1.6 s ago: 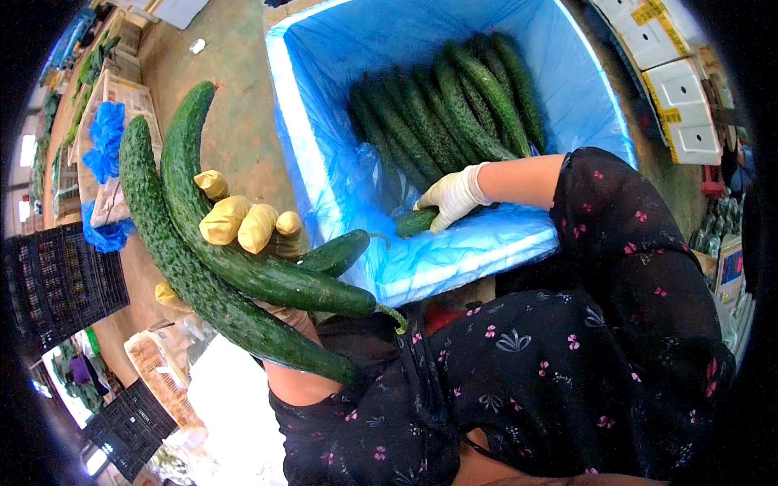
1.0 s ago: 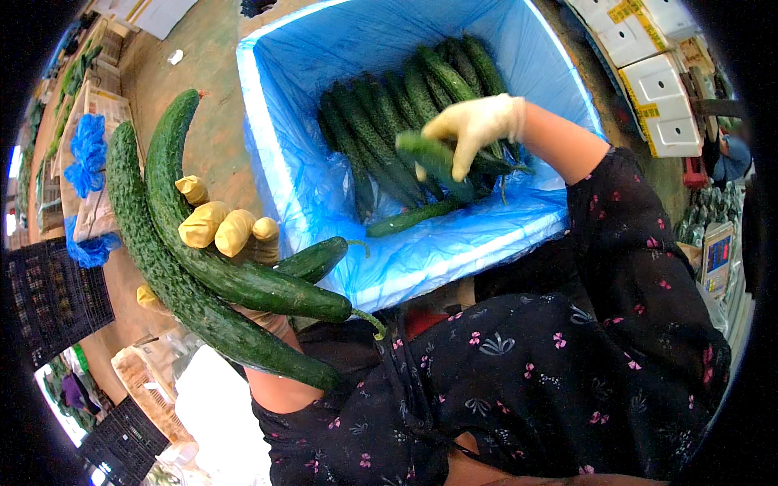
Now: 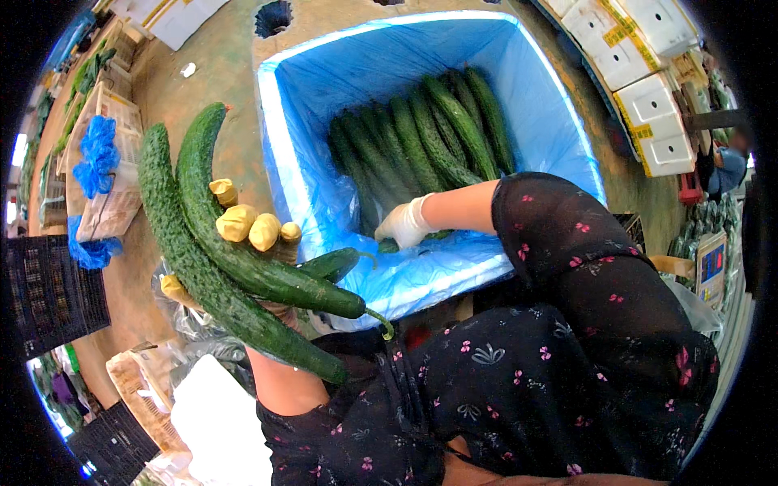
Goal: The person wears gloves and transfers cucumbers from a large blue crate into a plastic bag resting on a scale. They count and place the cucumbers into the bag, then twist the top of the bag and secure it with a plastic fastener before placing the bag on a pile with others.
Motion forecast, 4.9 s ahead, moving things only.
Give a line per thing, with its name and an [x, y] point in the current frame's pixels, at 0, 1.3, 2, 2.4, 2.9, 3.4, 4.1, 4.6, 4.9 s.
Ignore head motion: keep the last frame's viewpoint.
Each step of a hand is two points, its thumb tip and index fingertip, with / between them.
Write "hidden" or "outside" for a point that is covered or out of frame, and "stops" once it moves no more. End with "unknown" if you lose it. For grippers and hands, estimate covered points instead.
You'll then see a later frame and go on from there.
bunch of long green cucumbers: [231, 270] [251, 269] [246, 276] [246, 284] [265, 265] [223, 280] [216, 267] stops
thick bumpy cucumber: hidden hidden hidden [425, 143] [322, 95] [235, 243] [227, 237] stops
left hand: [167, 300]/[222, 180] [171, 282]/[250, 179] [170, 286]/[241, 186] [168, 296]/[247, 192] [198, 289]/[264, 173] [156, 327]/[176, 194] [155, 324]/[170, 199] [154, 329]/[173, 200] [153, 321]/[176, 199]
right hand: [404, 254]/[384, 240] [401, 157]/[392, 147] [421, 184]/[412, 173] [446, 165]/[439, 152] [326, 112]/[317, 78] [354, 149]/[357, 137] [383, 233]/[384, 228] [392, 226]/[396, 222] [352, 210]/[356, 214]

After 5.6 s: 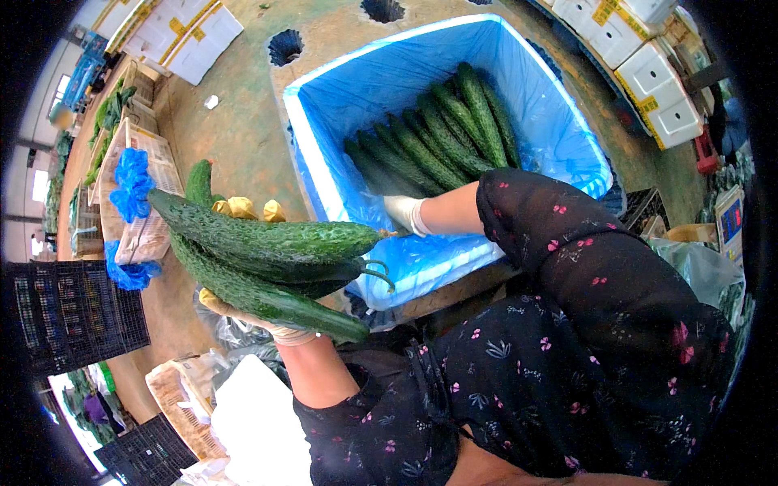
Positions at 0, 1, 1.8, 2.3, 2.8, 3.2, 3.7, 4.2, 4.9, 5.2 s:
bunch of long green cucumbers: [258, 262] [268, 254] [283, 246] [355, 212] [514, 212] [601, 238] [735, 294] hidden [714, 356] [697, 371]
thick bumpy cucumber: [261, 236] [268, 233] [284, 223] [357, 183] [539, 195] [622, 234] hidden hidden [717, 362] [703, 376]
slender green cucumber: hidden [366, 179] [442, 118] [449, 98] [574, 201] [636, 240] [732, 314] hidden hidden hidden
small curved cucumber: hidden hidden hidden hidden hidden hidden hidden [723, 308] [719, 314] [712, 295]
clear plastic bag of cucumbers: [693, 270] [693, 270] [693, 270] [693, 270] [693, 270] [693, 270] [693, 270] [693, 270] [673, 308] [672, 315]
left hand: [201, 310]/[214, 209] [200, 305]/[223, 204] [211, 301]/[241, 191] [294, 258]/[338, 156] [501, 272]/[507, 215] [604, 304]/[593, 231] [712, 365]/[718, 305] unknown
right hand: [376, 215]/[380, 225] [366, 204]/[367, 219] [450, 153]/[428, 137] [489, 199]/[444, 175] [543, 325]/[500, 258] [588, 332]/[564, 284] [681, 388]/[714, 302] unknown

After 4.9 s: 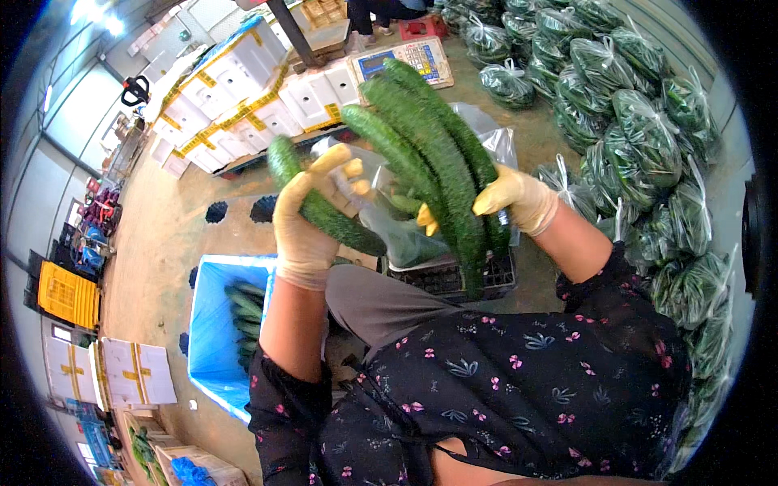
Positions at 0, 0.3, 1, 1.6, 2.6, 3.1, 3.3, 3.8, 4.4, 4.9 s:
bunch of long green cucumbers: [438, 158] [470, 183] [448, 162] [432, 188] [431, 191] [431, 191] [431, 191] [431, 191] [431, 191] hidden
thick bumpy cucumber: [440, 152] [476, 171] hidden hidden hidden hidden hidden hidden hidden hidden
small curved cucumber: [319, 209] [298, 226] [305, 240] [291, 222] hidden hidden hidden hidden hidden hidden
clear plastic bag of cucumbers: [407, 209] [416, 210] [435, 206] [436, 198] [426, 195] [428, 193] [434, 193] [423, 179] stops
left hand: [300, 175]/[347, 149] [281, 197]/[315, 161] [296, 229]/[337, 174] [270, 197]/[312, 150] [253, 140]/[308, 118] [269, 137]/[310, 122] [279, 145]/[317, 129] [254, 235]/[272, 214] [232, 337]/[233, 328] [228, 397]/[225, 391]
right hand: [486, 207]/[430, 188] [526, 219]/[464, 212] [480, 137]/[453, 139] [473, 182]/[472, 180] [476, 221]/[467, 208] [482, 213]/[472, 202] [483, 183]/[473, 164] [451, 266]/[437, 253] [318, 354]/[308, 348] [267, 357]/[253, 357]

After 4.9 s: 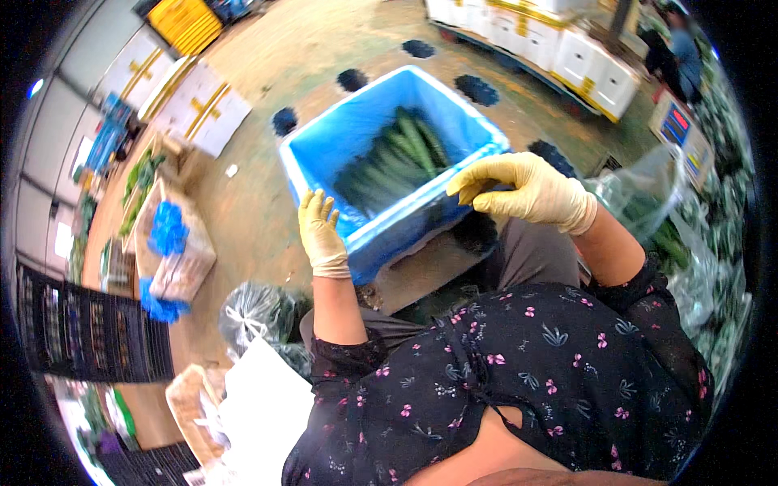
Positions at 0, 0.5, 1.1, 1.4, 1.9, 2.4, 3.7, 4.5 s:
blue plastic crate liner: [391, 168] [385, 166] [372, 166] [367, 167] [370, 169] stops
dark green cucumber: hidden hidden hidden hidden hidden hidden [395, 205] [341, 188]
left hand: [311, 195]/[307, 187] [323, 220]/[303, 223] [294, 235]/[296, 243] [292, 234]/[293, 240] [290, 232]/[291, 238] [289, 230]/[293, 235] [287, 223]/[291, 226] [314, 190]/[294, 171]
right hand: [477, 201]/[455, 186] [369, 182]/[366, 181] [369, 239]/[373, 234] [354, 235]/[366, 237] [377, 215]/[380, 212] [386, 176]/[387, 171] [372, 203]/[375, 195] [387, 202]/[364, 176]

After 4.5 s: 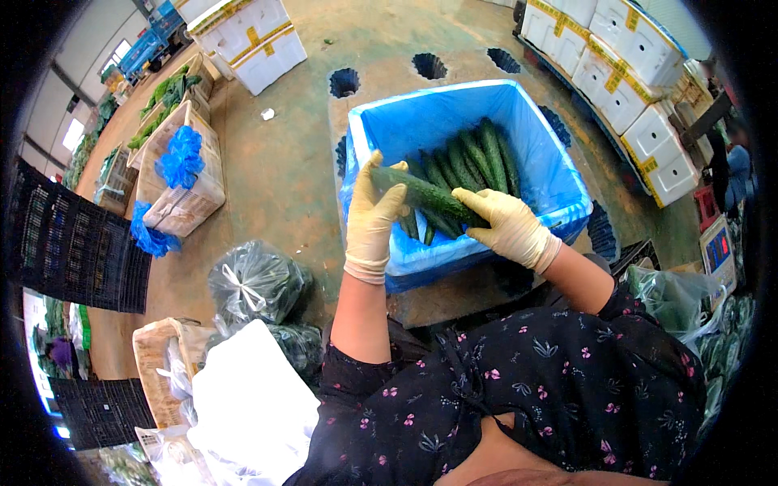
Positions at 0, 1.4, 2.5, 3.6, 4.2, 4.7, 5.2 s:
dark green cucumber: [432, 198] [431, 177] hidden hidden hidden hidden hidden
long bumpy dark cucumber: hidden hidden [429, 159] [373, 217] [376, 213] stops
long straight green cucumber: hidden hidden hidden [478, 162] [421, 183] [417, 196] [417, 196]
left hand: [404, 189]/[381, 155] [368, 179]/[374, 174] [373, 174]/[384, 169] [350, 180]/[373, 175] [355, 176]/[377, 171] stops
right hand: [473, 231]/[460, 194] [417, 172]/[424, 182] [418, 155]/[411, 166] [475, 183]/[488, 170] [427, 212]/[430, 200] [466, 169]/[471, 171] [438, 204]/[451, 194]

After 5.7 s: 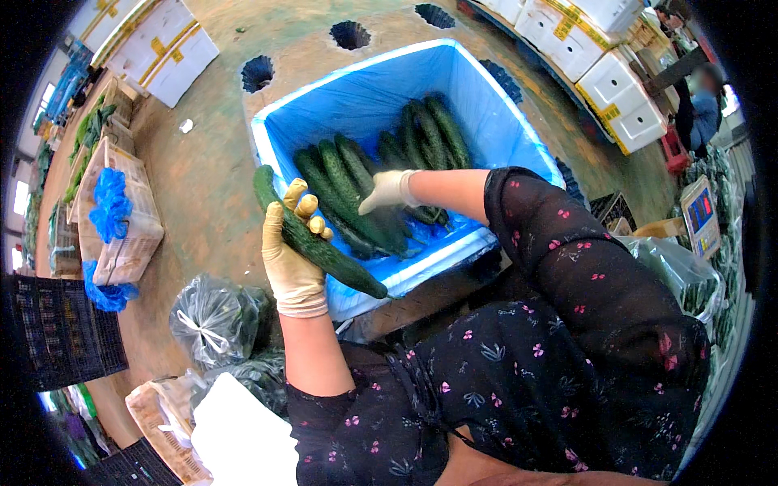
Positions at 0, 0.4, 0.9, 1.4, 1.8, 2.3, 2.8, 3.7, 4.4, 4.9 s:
long bumpy dark cucumber: [310, 245] [314, 242] [321, 242] [324, 241] [335, 233] [302, 251] [309, 250] [310, 245] [308, 245] [299, 251]
cucumber with pale tip: [413, 140] [423, 141] [434, 142] [427, 127] [369, 152] [392, 151] [397, 132] [397, 132] [398, 143] [386, 174]
left hand: [271, 205]/[299, 185] [279, 203]/[307, 177] [299, 200]/[312, 177] [301, 196]/[313, 178] [309, 191]/[321, 172] [264, 214]/[282, 185] [265, 214]/[287, 186] [272, 211]/[294, 182] [269, 212]/[293, 184] [255, 219]/[280, 188]
right hand: [366, 213]/[378, 188] [384, 156]/[383, 154] [436, 202]/[433, 189] [464, 144]/[454, 142] [459, 215]/[445, 199] [437, 153]/[423, 155] [407, 152]/[402, 147] [419, 175]/[425, 167] [397, 184]/[415, 160] [387, 151]/[387, 164]

